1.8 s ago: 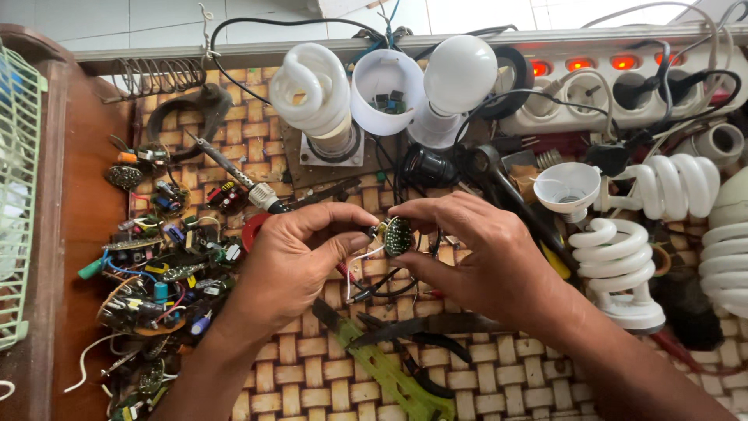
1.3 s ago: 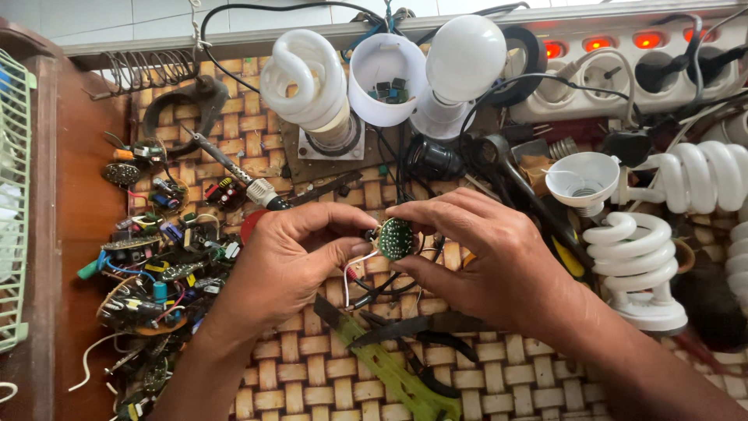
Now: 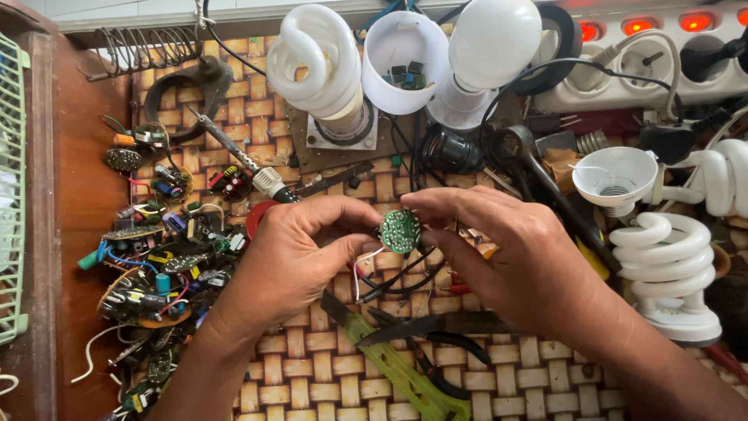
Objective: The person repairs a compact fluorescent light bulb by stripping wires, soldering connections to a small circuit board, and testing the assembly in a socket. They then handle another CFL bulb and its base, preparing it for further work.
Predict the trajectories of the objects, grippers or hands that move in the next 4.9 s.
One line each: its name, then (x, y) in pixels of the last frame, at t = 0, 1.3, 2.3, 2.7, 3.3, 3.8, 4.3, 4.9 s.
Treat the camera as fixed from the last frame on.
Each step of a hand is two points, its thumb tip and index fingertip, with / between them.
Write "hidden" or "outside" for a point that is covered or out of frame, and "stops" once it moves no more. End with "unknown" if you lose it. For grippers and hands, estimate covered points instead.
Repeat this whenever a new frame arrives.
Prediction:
left hand: (381, 242)/(385, 227) (376, 237)/(387, 226) (379, 241)/(385, 227) (378, 243)/(385, 230) (392, 254)/(386, 237) (406, 262)/(397, 239) (385, 229)/(385, 213) (382, 231)/(383, 208)
right hand: (428, 238)/(409, 205) (425, 235)/(417, 218) (417, 257)/(423, 217) (418, 259)/(419, 218) (423, 254)/(412, 212) (427, 250)/(404, 214) (415, 252)/(421, 210) (414, 250)/(424, 208)

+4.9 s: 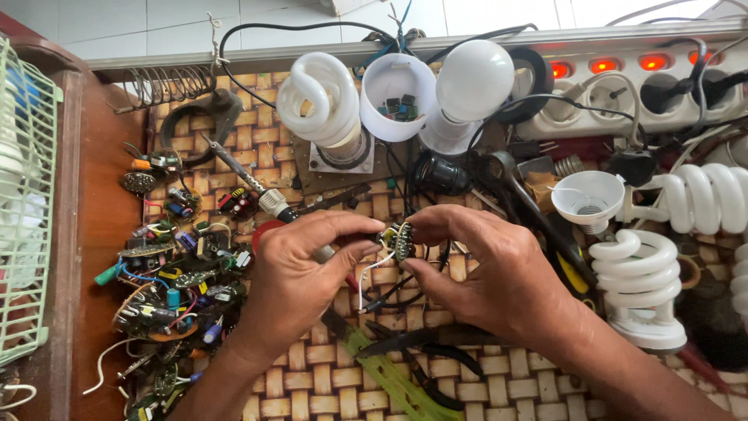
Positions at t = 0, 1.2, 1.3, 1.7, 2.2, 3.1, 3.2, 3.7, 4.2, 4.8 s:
small round green circuit board: (401, 241) (369, 228) (371, 229) (404, 234) (503, 205) (507, 173) (507, 172) (501, 179) (438, 216) (337, 239)
black power plug: (632, 166) (632, 166) (632, 166) hidden hidden (645, 79) (635, 82) (615, 94) (607, 96) (607, 96)
left hand: (377, 247)/(378, 226) (344, 232)/(349, 219) (346, 232)/(351, 222) (373, 238)/(382, 225) (477, 206)/(491, 195) (489, 174)/(496, 163) (488, 175)/(496, 164) (484, 181)/(490, 172) (404, 227)/(411, 208) (310, 242)/(313, 230)
right hand: (406, 264)/(414, 227) (440, 222)/(439, 215) (431, 235)/(435, 223) (493, 247)/(501, 235) (671, 140)/(687, 146) (658, 51)/(663, 45) (647, 59)/(651, 56) (630, 82)/(634, 76) (656, 93)/(657, 96) (437, 282)/(387, 258)

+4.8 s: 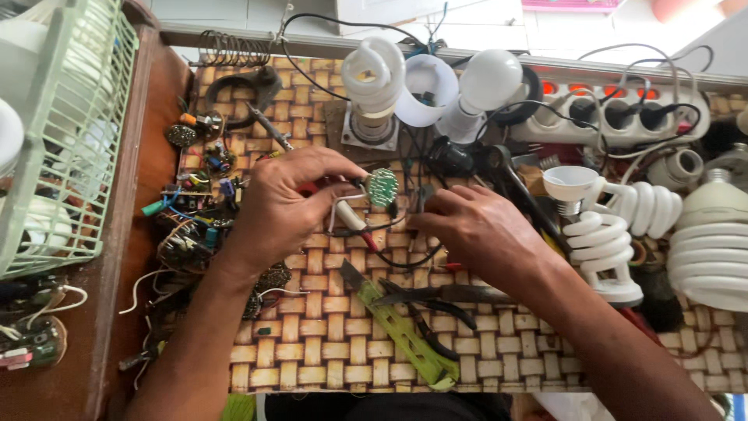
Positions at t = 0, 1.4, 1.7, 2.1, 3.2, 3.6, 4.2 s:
small round green circuit board: (381, 187) (390, 211) stops
black test lead with white tip: (418, 201) (410, 177) (408, 183) (409, 188) stops
left hand: (357, 189)/(364, 177) (368, 202)/(376, 193) (370, 199)/(378, 193) (370, 200)/(378, 195) stops
right hand: (442, 250)/(404, 224) (427, 172)/(417, 168) (429, 172)/(420, 170) (442, 172)/(418, 172) (439, 176)/(416, 176) stops

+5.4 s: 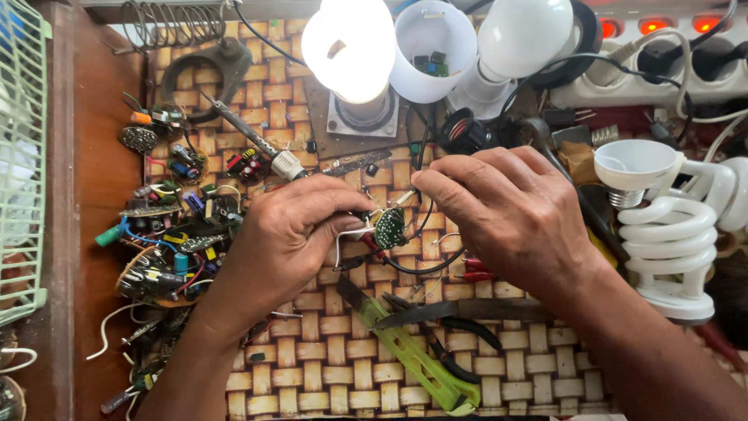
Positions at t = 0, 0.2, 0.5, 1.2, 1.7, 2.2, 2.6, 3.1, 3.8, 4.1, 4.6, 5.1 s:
small round green circuit board: (389, 228) (389, 227) (391, 226) (373, 228) (415, 239) (591, 165) (622, 142) (628, 140) (561, 223) (427, 249) (376, 262) (353, 268)
black test lead with white tip: (408, 195) (408, 196) (409, 196) (431, 186) hidden hidden hidden hidden hidden hidden hidden hidden
black power plug: (658, 57) (658, 57) (658, 57) (658, 57) (658, 57) (658, 57) (671, 52) (683, 56) outside (734, 153) stops
left hand: (357, 216)/(372, 206) (355, 214)/(374, 206) (353, 213)/(372, 205) (336, 215)/(353, 204) (375, 213)/(387, 201) (545, 134)/(560, 117) (582, 119)/(590, 110) (589, 110)/(597, 101) (504, 207)/(518, 190) (388, 247)/(390, 229) (357, 271)/(347, 251) (337, 282)/(328, 265)
right hand: (443, 178)/(420, 175) (444, 175)/(419, 174) (441, 180)/(418, 174) (469, 175)/(444, 169) (474, 233)/(468, 231) outside/(747, 51) (709, 44)/(688, 38) (701, 38)/(680, 32) outside outside (380, 352)/(370, 316) (376, 337)/(373, 330)

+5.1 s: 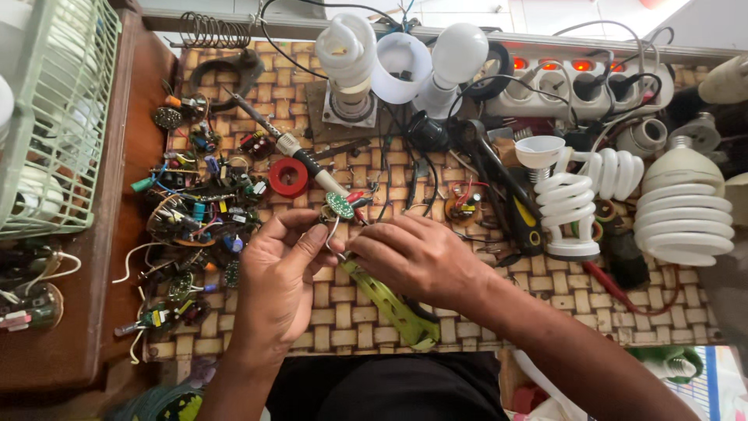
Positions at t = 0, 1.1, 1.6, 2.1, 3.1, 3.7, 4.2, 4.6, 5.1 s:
small round green circuit board: (339, 206) (328, 210) (329, 211) (335, 215) (321, 217) (333, 216) stops
white bulb base with screw cap: (540, 153) (540, 153) (540, 153) (540, 153) (540, 153) (558, 141) (550, 231) (594, 246) (662, 253)
left hand: (324, 227)/(318, 216) (312, 234)/(307, 217) (312, 230)/(307, 215) (314, 233)/(310, 216) (313, 231)/(316, 215) (454, 225)/(451, 205) (570, 270)/(567, 206) (606, 268)/(620, 225) (694, 254)/(682, 228)
right hand: (355, 254)/(353, 248) (348, 208)/(352, 196) (367, 208)/(354, 197) (366, 202)/(362, 181) (404, 220)/(404, 190) (561, 160)/(564, 166) (591, 257)/(580, 251) (631, 231)/(624, 230) (713, 217)/(703, 219)

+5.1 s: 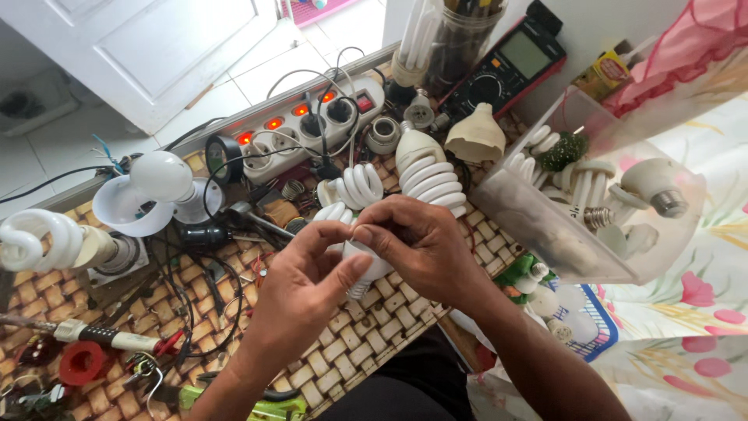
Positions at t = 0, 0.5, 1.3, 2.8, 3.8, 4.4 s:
white bulb base with screw cap: (365, 264) (405, 190) (333, 142) (436, 89) (432, 100) (400, 115)
cream broken bulb housing: (476, 136) (469, 128) (379, 157) (337, 136) stops
left hand: (369, 262)/(365, 239) (415, 179)/(404, 177) (333, 124)/(324, 116) (458, 81)/(442, 78) (450, 95)/(432, 93) (424, 111)/(406, 103)
right hand: (358, 233)/(360, 233) (467, 150)/(475, 149) (394, 149)/(395, 123) (474, 86)/(488, 84) (487, 96)/(484, 87) (477, 91)/(496, 84)

